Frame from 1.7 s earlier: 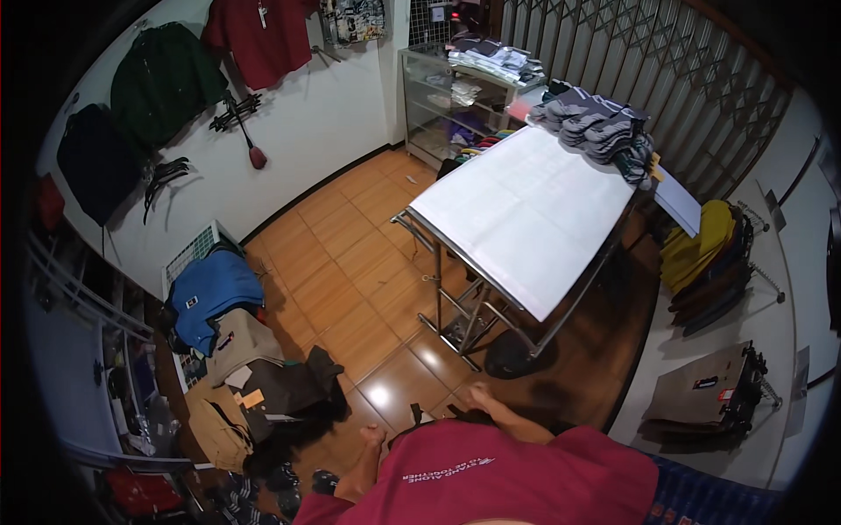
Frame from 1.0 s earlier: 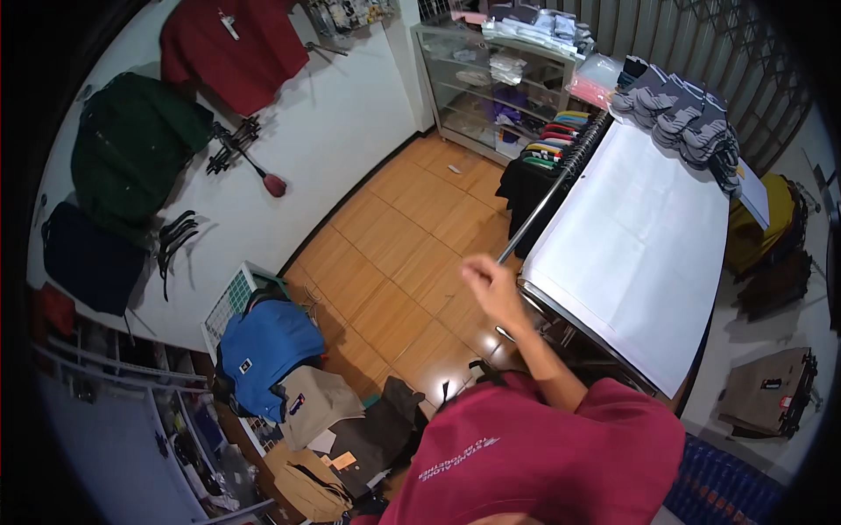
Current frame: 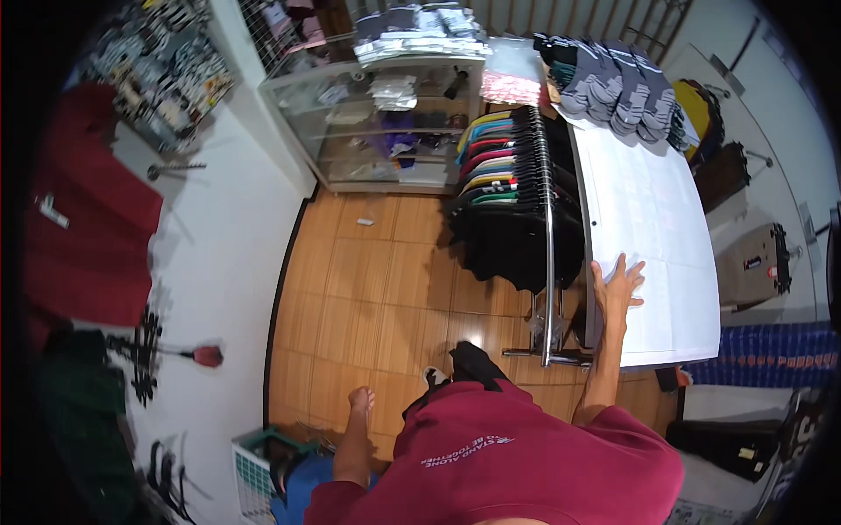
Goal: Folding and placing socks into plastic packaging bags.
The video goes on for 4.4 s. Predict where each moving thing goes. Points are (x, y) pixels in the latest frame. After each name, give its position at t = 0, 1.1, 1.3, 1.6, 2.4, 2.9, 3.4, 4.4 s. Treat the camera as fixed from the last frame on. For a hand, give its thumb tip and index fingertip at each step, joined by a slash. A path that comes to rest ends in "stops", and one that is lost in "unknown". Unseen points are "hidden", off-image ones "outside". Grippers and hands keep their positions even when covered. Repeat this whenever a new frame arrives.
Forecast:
gray striped sock pair: (653, 81) (653, 81) (653, 81) (653, 81) (661, 87) (658, 146) (656, 208) (647, 212)
left hand: (368, 390)/(368, 393) (561, 123)/(564, 119) (610, 113)/(616, 104) (634, 126)/(646, 112) (629, 130)/(643, 116) (626, 193)/(623, 176) (622, 256)/(638, 227) (608, 269)/(625, 244)
right hand: (590, 267)/(627, 256) (595, 204)/(625, 227) (622, 180)/(642, 199) (660, 154)/(668, 168) (676, 153)/(672, 159) (648, 236)/(647, 244) (620, 280)/(632, 297) (651, 186)/(664, 184)

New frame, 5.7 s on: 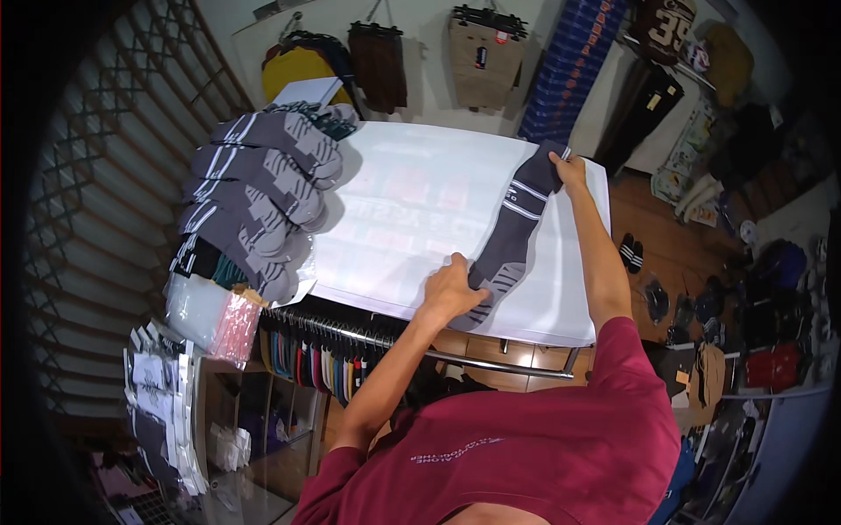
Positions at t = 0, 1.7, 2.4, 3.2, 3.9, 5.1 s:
gray striped sock pair: (515, 227) (470, 226) (468, 228) (440, 234) (481, 225) (472, 233)
left hand: (484, 295)/(458, 259) (360, 221)/(337, 204) (374, 233)/(348, 207) (370, 230)/(347, 209) (472, 212)/(444, 182) (318, 397)/(309, 392)
right hand: (547, 154)/(554, 155) (556, 216)/(583, 204) (543, 204)/(567, 188) (484, 243)/(492, 213) (483, 246)/(497, 209) (395, 304)/(388, 280)

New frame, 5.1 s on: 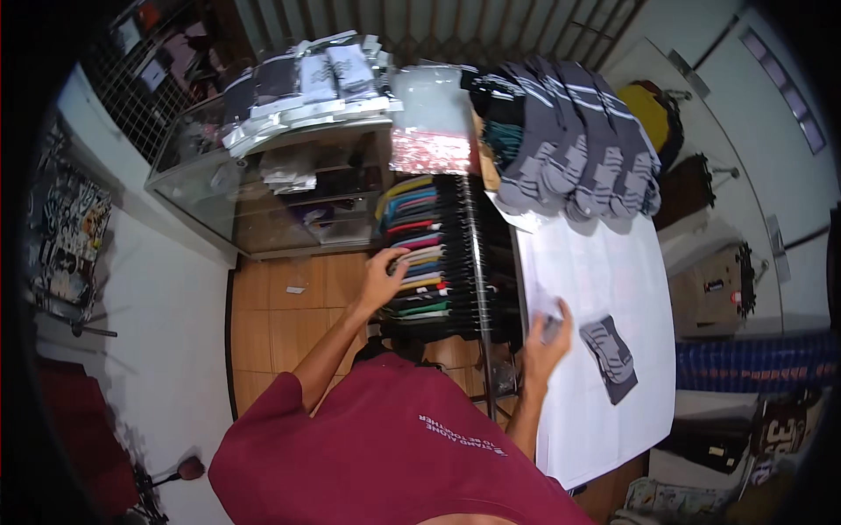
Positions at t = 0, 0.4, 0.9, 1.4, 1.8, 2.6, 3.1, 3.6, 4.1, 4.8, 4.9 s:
gray striped sock pair: (610, 357) (610, 357) (610, 357) (610, 357) (610, 357) (610, 357) (612, 352) (620, 407) (611, 412) (581, 397) (581, 396)
clear plastic bag with white header: hidden hidden (302, 179) (331, 189) (332, 211) (527, 278) (566, 296) (602, 317) (615, 325) stops
left hand: (405, 262)/(405, 250) (297, 195)/(299, 198) (279, 186)/(281, 190) (304, 242)/(307, 245) (299, 231)/(314, 238) (503, 281)/(510, 271) (550, 293)/(558, 254) (588, 315)/(598, 295) (569, 360)/(583, 348) (585, 352)/(589, 347) (587, 351)/(590, 346)
right hand: (539, 316)/(558, 302) (347, 231)/(350, 224) (329, 214)/(330, 211) (333, 208)/(337, 204) (342, 226)/(341, 218) (540, 335)/(547, 324) (598, 377)/(616, 358) (594, 414)/(617, 417) (589, 411)/(618, 413) (561, 421)/(587, 409) (561, 421)/(586, 408)

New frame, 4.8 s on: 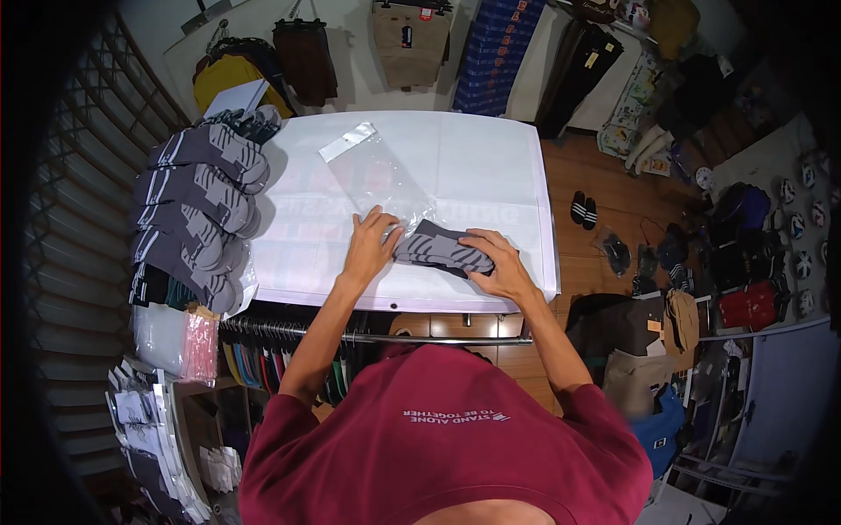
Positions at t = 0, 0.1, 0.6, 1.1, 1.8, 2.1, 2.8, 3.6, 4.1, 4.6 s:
gray striped sock pair: (445, 249) (444, 249) (443, 244) (429, 239) (409, 230) (388, 211) (357, 183) (354, 179) (357, 184) (357, 186)
clear plastic bag with white header: (378, 181) (378, 182) (374, 180) (364, 177) (367, 183) (359, 184) (350, 177) stops
left hand: (399, 231)/(396, 224) (399, 229)/(396, 223) (392, 223)/(390, 222) (389, 221)/(386, 219) (380, 243)/(360, 216) (382, 243)/(362, 215) (383, 242)/(364, 214) (381, 242)/(363, 212) (350, 257)/(359, 236) (349, 238)/(349, 237)
right hand: (471, 272)/(463, 242) (470, 273)/(461, 243) (464, 267)/(460, 237) (428, 264)/(431, 228) (427, 279)/(430, 248) (404, 259)/(407, 226) (366, 230)/(377, 194) (372, 225)/(378, 198) (427, 221)/(409, 217) (408, 214)/(410, 213)

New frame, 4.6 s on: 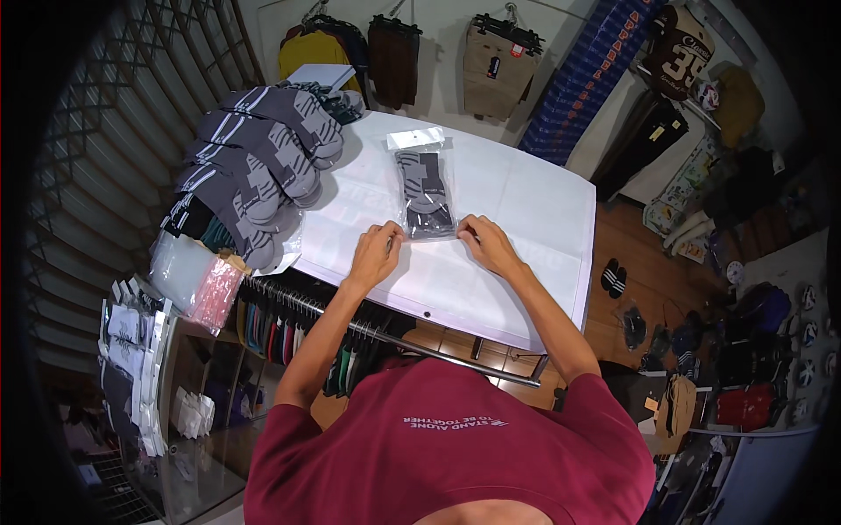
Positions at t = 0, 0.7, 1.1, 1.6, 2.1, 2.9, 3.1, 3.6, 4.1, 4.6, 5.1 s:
gray striped sock pair: (423, 194) (427, 194) (427, 193) (423, 217) (319, 382) (232, 515) (218, 516) (153, 478) (149, 498) stops
clear plastic bag with white header: (422, 185) (426, 184) (426, 184) (423, 209) (321, 391) (236, 520) (222, 521) (155, 482) (151, 502) stops
left hand: (400, 240)/(401, 239) (406, 225)/(402, 225) (419, 233)/(424, 227) (416, 249)/(413, 244) (309, 379)/(293, 366) (207, 513)/(207, 507) (197, 517)/(196, 510) (173, 488)/(161, 493) (166, 499)/(159, 499) (186, 516)/(181, 521) (340, 517)/(347, 517)
right hand: (463, 235)/(464, 234) (454, 220)/(462, 222) (455, 230)/(447, 223) (445, 249)/(441, 236) (321, 345)/(321, 333) (202, 493)/(206, 491) (189, 499)/(193, 497) (143, 451)/(146, 449) (149, 474)/(149, 469) (201, 488)/(200, 484) (404, 431)/(406, 431)

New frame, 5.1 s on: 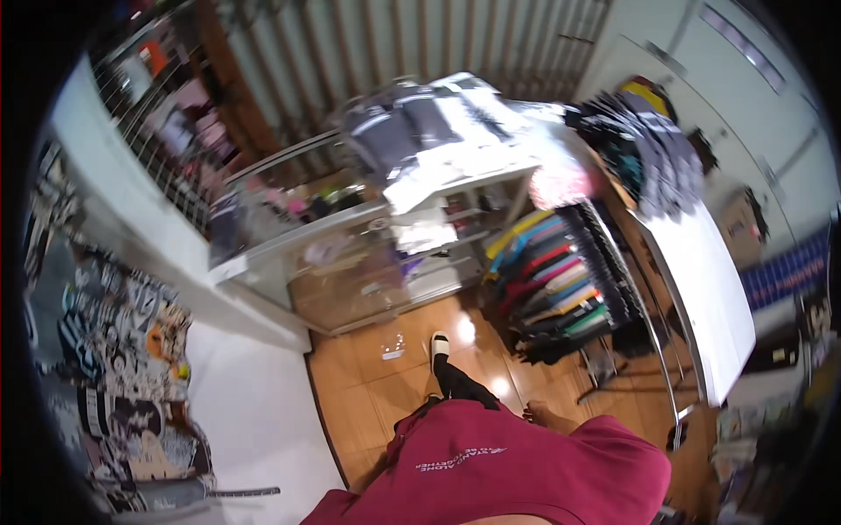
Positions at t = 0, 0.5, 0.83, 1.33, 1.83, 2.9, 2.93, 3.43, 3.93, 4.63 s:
gray striped sock pair: (661, 148) (661, 148) (661, 148) (661, 148) (661, 148) (659, 159) (661, 162) (684, 224) (680, 238) (697, 298)
left hand: (389, 429)/(394, 434) (417, 369)/(419, 375) (545, 295)/(544, 288) (668, 250)/(666, 239) (671, 217)/(657, 191) (665, 216)/(659, 215) (667, 220)/(662, 219) (675, 302)/(671, 302) (671, 313)/(667, 315) (667, 257)/(667, 246)
right hand: (525, 404)/(523, 406) (546, 401)/(544, 404) (619, 344)/(617, 341) (678, 270)/(675, 266) (669, 208)/(670, 204) (677, 216)/(675, 221) (680, 216)/(676, 223) (676, 243)/(680, 241) (668, 253)/(673, 246) (709, 321)/(721, 325)

